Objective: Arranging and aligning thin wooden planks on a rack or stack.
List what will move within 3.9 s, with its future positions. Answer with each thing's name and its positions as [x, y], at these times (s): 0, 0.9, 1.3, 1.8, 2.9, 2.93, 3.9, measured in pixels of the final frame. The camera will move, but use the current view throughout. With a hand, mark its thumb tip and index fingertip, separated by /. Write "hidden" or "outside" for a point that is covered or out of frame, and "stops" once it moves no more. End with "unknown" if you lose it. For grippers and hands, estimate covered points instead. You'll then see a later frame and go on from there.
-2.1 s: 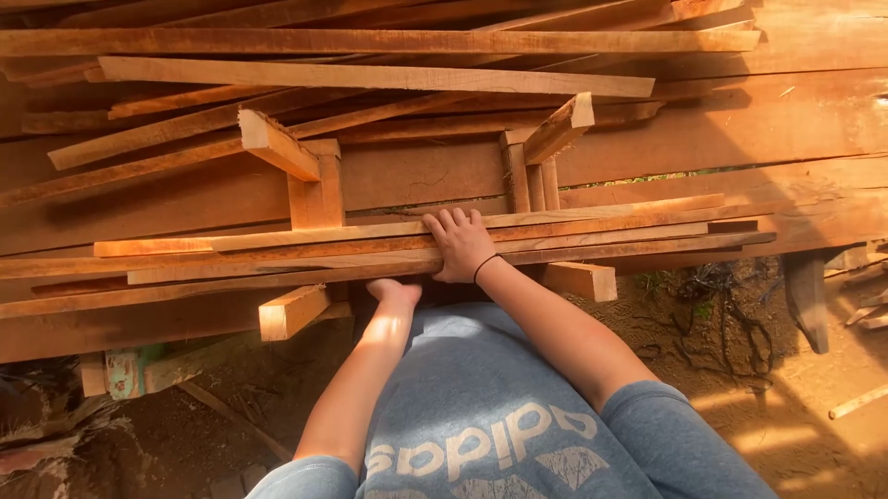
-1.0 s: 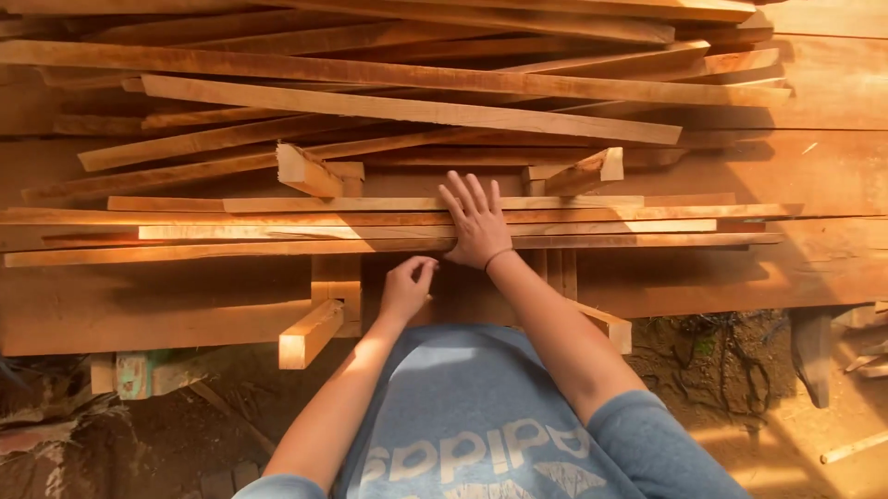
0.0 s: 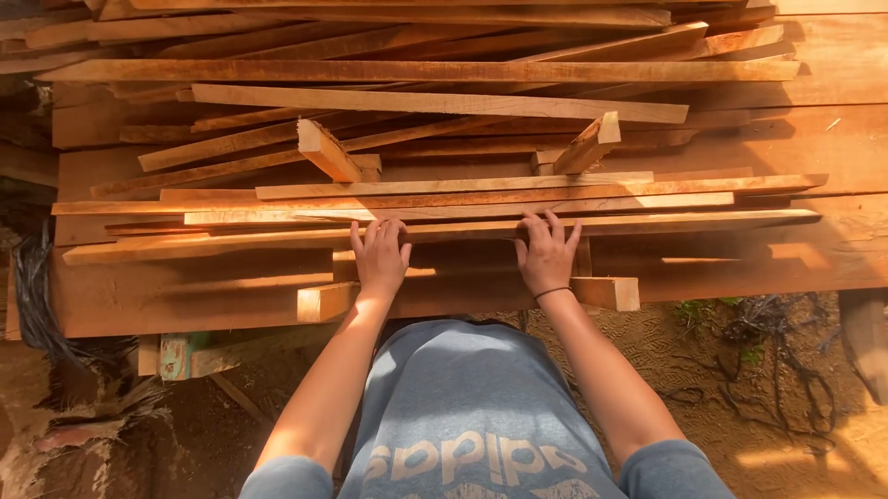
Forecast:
long thin brown wooden slat: [441, 231] [451, 263] [418, 264] [415, 263] [418, 276] [418, 272] [432, 271]
left hand: [409, 247]/[402, 230] [406, 275]/[401, 255] [423, 276]/[401, 260] [395, 258]/[395, 247] [422, 282]/[403, 270] [422, 282]/[404, 270] [410, 282]/[407, 269]
right hand: [518, 242]/[521, 225] [505, 273]/[505, 253] [485, 262]/[504, 256] [500, 275]/[506, 252] [476, 274]/[506, 275] [477, 274]/[506, 275] [480, 282]/[486, 265]

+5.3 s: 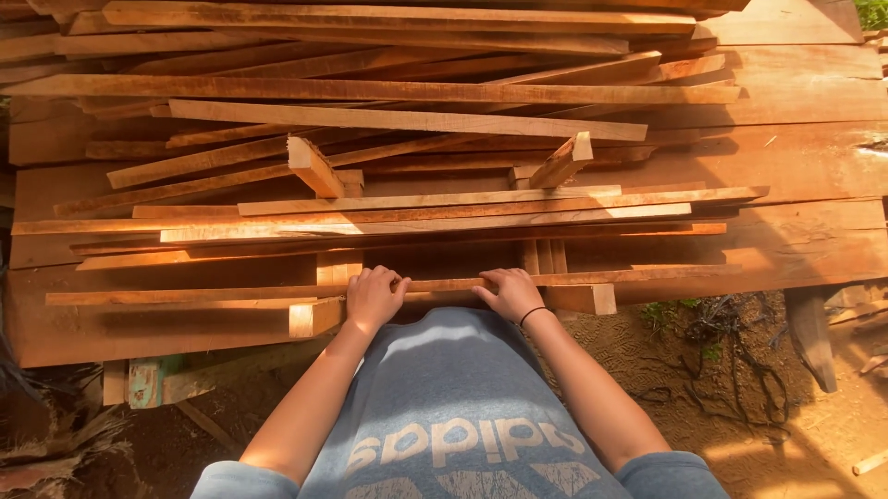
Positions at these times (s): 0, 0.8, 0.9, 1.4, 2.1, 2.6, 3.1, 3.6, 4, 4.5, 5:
orange tapered wooden slat: [402, 244] [407, 238] [408, 236] [415, 252] [421, 267] stops
medium pale cracked wooden slat: [426, 225] [426, 225] [426, 225] [426, 225] [426, 225] [426, 225] [426, 225] [430, 223] [433, 241] [433, 249] [430, 251]
left hand: [406, 282]/[398, 281] [404, 261]/[394, 236] [404, 262]/[394, 236] [408, 267]/[389, 245] [407, 267]/[391, 261] [395, 259]/[386, 271] [396, 259]/[388, 264] [395, 261]/[390, 227] [406, 263]/[387, 234] [405, 264]/[391, 247] [406, 262]/[387, 244]
right hand: [478, 288]/[483, 275] [490, 259]/[500, 232] [491, 259]/[500, 234] [484, 265]/[500, 245] [482, 260]/[495, 257] [486, 256]/[494, 265] [483, 260]/[491, 254] [483, 256]/[503, 220] [481, 262]/[503, 227] [481, 262]/[496, 238] [482, 251]/[497, 237]

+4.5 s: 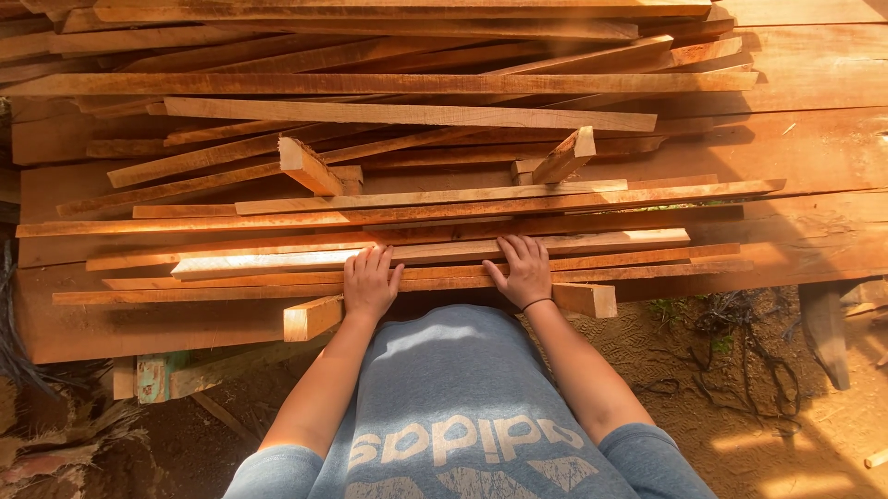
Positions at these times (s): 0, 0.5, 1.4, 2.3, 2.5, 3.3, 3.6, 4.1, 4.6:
right hand: [483, 264]/[497, 240] [483, 252]/[499, 238] [482, 254]/[497, 239] [479, 247]/[493, 247] [476, 250]/[493, 253] [480, 261]/[494, 244] [480, 266]/[494, 250] [478, 263]/[491, 243] [479, 255]/[497, 230]

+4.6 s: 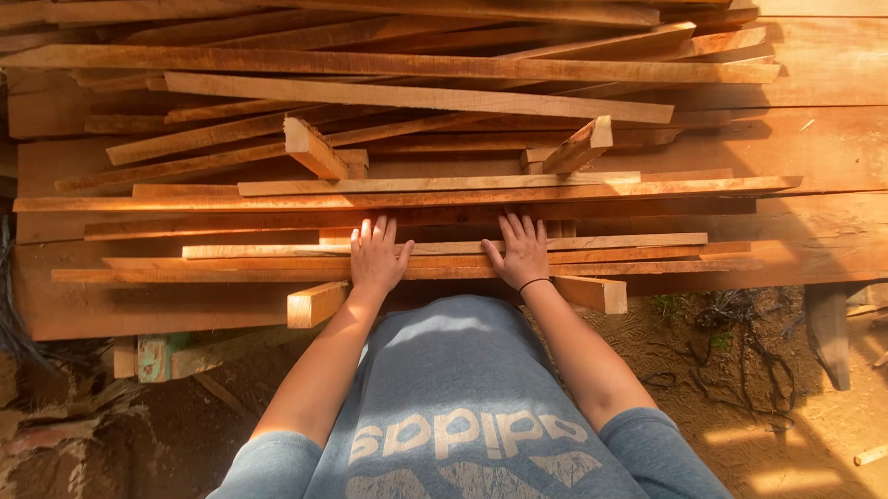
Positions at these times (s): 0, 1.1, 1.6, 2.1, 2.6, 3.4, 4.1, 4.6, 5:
extra-long orange wooden slat: [408, 200] [406, 209] [410, 216] [417, 253] [422, 264] [415, 268] stops
left hand: [413, 240]/[392, 218] [418, 228]/[394, 202] [396, 230]/[391, 210] [397, 271]/[398, 253] [401, 281]/[401, 255] [401, 282]/[406, 261] [410, 238]/[393, 233] [405, 247]/[392, 242] [409, 287]/[408, 261]
right hand: [484, 241]/[503, 216] [482, 226]/[498, 201] [494, 229]/[500, 206] [495, 256]/[498, 238] [500, 275]/[507, 254] [490, 279]/[486, 260] [475, 246]/[494, 231] [474, 251]/[493, 236] [480, 284]/[488, 253]

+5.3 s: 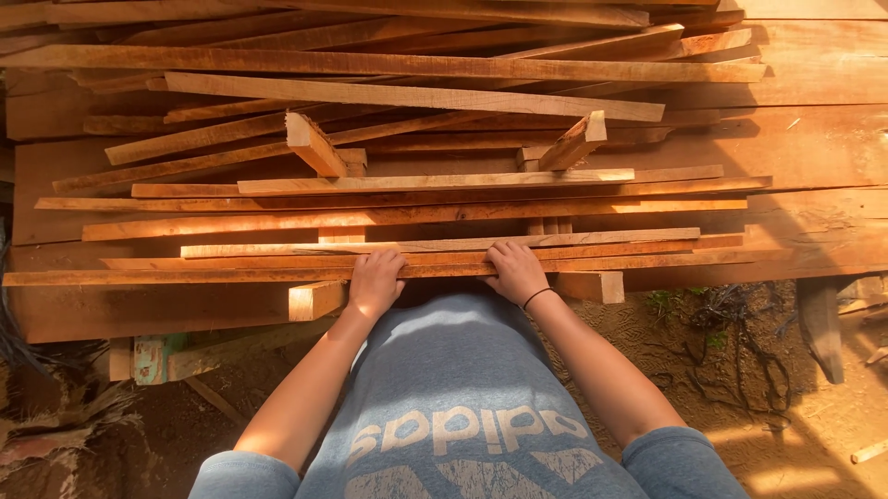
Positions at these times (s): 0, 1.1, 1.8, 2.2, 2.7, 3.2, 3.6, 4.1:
left hand: [401, 283]/[404, 265] [407, 277]/[410, 259] [408, 278]/[408, 254] [412, 282]/[413, 263] [415, 253]/[404, 253] [396, 232]/[386, 241] [396, 228]/[386, 237] [406, 231]/[394, 210]
right hand: [486, 278]/[492, 260] [484, 274]/[481, 254] [486, 275]/[487, 250] [486, 278]/[485, 258] [476, 256]/[487, 247] [488, 234]/[503, 237] [492, 228]/[505, 227] [492, 226]/[503, 202]

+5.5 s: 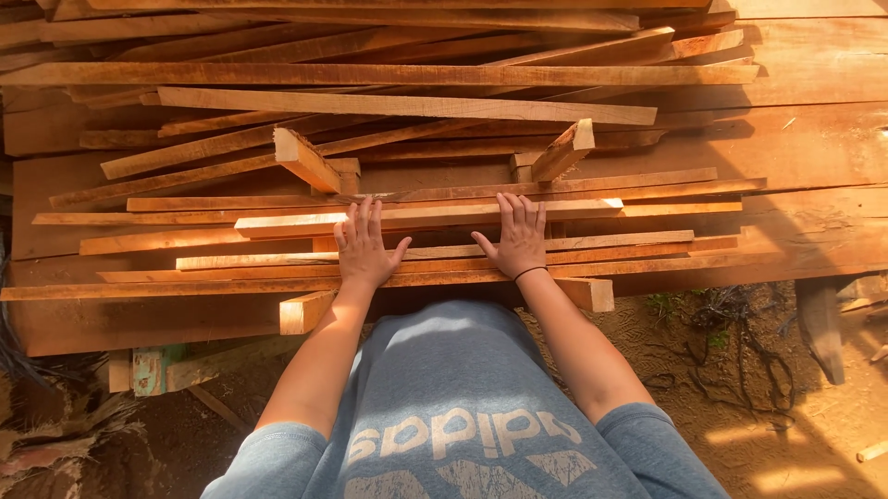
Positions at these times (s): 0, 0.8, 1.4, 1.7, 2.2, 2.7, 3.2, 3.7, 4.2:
short pale wooden slat: [429, 216] [429, 238] [431, 240] [431, 240] [433, 244] [430, 235] stops
left hand: [409, 240]/[378, 203] [404, 235]/[387, 233] [408, 245]/[397, 229] [406, 245]/[399, 232] [399, 238]/[394, 239] [401, 234]/[391, 217] [409, 209]/[379, 179] [413, 220]/[385, 190] [405, 219]/[388, 198]
right hand: [474, 236]/[500, 193] [478, 237]/[495, 230] [473, 247]/[486, 224] [477, 241]/[485, 229] [476, 241]/[489, 232] [480, 229]/[492, 208] [479, 213]/[502, 183] [476, 212]/[504, 174] [476, 210]/[501, 192]

